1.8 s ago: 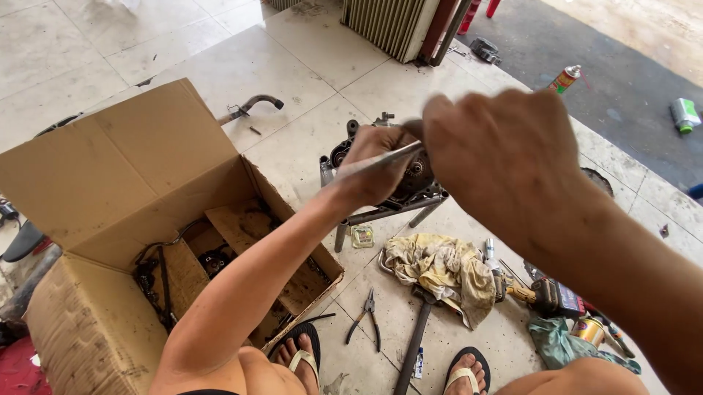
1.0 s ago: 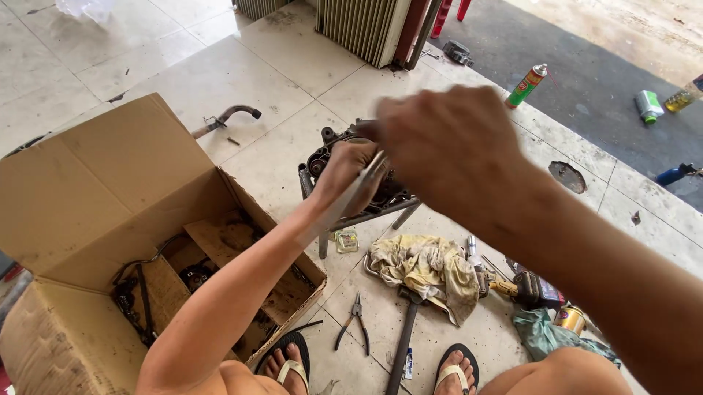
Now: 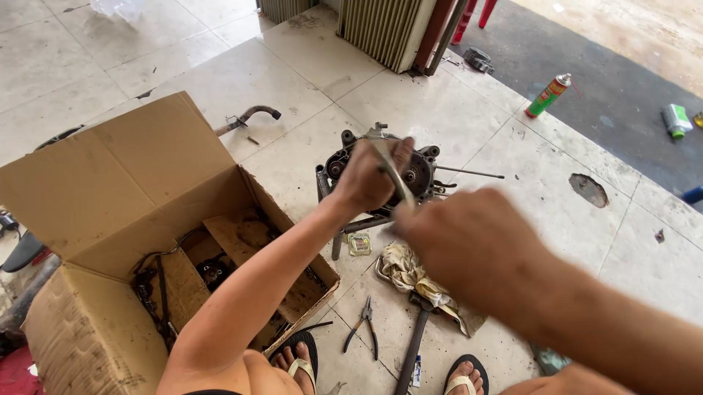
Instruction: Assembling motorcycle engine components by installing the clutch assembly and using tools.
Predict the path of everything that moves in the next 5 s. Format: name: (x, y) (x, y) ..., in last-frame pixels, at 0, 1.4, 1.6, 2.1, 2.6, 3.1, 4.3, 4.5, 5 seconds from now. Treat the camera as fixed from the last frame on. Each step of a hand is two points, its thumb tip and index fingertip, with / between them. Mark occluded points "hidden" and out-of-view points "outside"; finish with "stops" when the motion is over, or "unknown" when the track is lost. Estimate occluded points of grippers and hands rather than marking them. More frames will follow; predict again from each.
metal T-handle socket wrench: (398, 182) (402, 207) (402, 205) (397, 199) (394, 197) (392, 184) (395, 187) (394, 189) (398, 197)
left hand: (410, 140)/(392, 178) (395, 190)/(380, 156) (399, 190)/(379, 161) (395, 194)/(377, 161) (396, 190)/(374, 157) (375, 167)/(373, 154) (387, 187)/(378, 157) (396, 189)/(377, 158) (391, 175)/(387, 161)
right hand: (408, 233)/(421, 230) (405, 168)/(405, 175) (402, 169)/(411, 183) (401, 174)/(401, 189) (413, 175)/(401, 176) (399, 166)/(388, 159) (402, 160)/(391, 171) (398, 163)/(396, 175) (441, 171)/(403, 183)

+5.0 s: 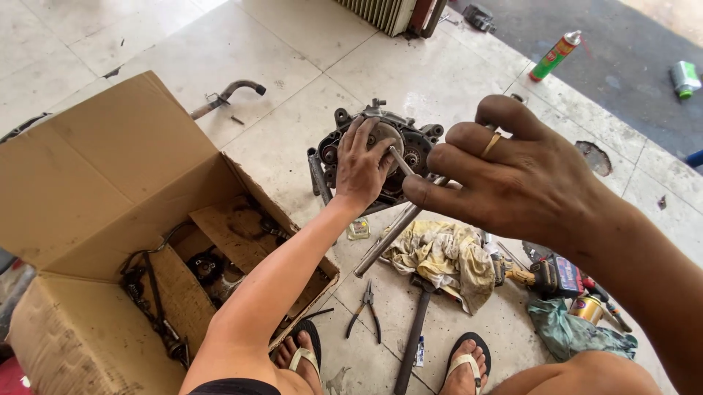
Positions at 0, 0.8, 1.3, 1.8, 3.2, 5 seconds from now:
metal T-handle socket wrench: (413, 192) (423, 175) (438, 192) (435, 199) (429, 223) (523, 346)
left hand: (397, 154)/(393, 139) (397, 151)/(393, 140) (394, 178)/(401, 127) (396, 164)/(389, 156) (402, 176)/(401, 127) (377, 182)/(372, 136)
right hand: (463, 159)/(419, 177) (489, 146)/(438, 154) (456, 167)/(446, 167) (452, 190)/(446, 189) (442, 188)/(439, 202) (479, 374)/(484, 369)

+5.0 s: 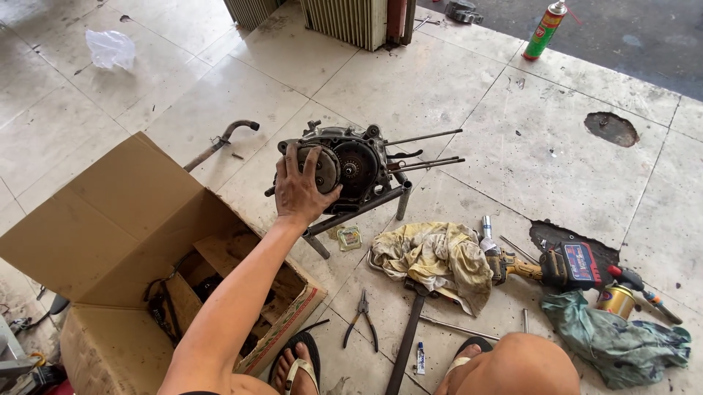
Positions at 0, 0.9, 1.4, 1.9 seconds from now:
left hand: (337, 187)/(318, 145) (204, 335)/(180, 294) unknown
right hand: (504, 375)/(510, 369) (435, 261)/(432, 253) (470, 286)/(470, 276) (467, 254)/(466, 241)

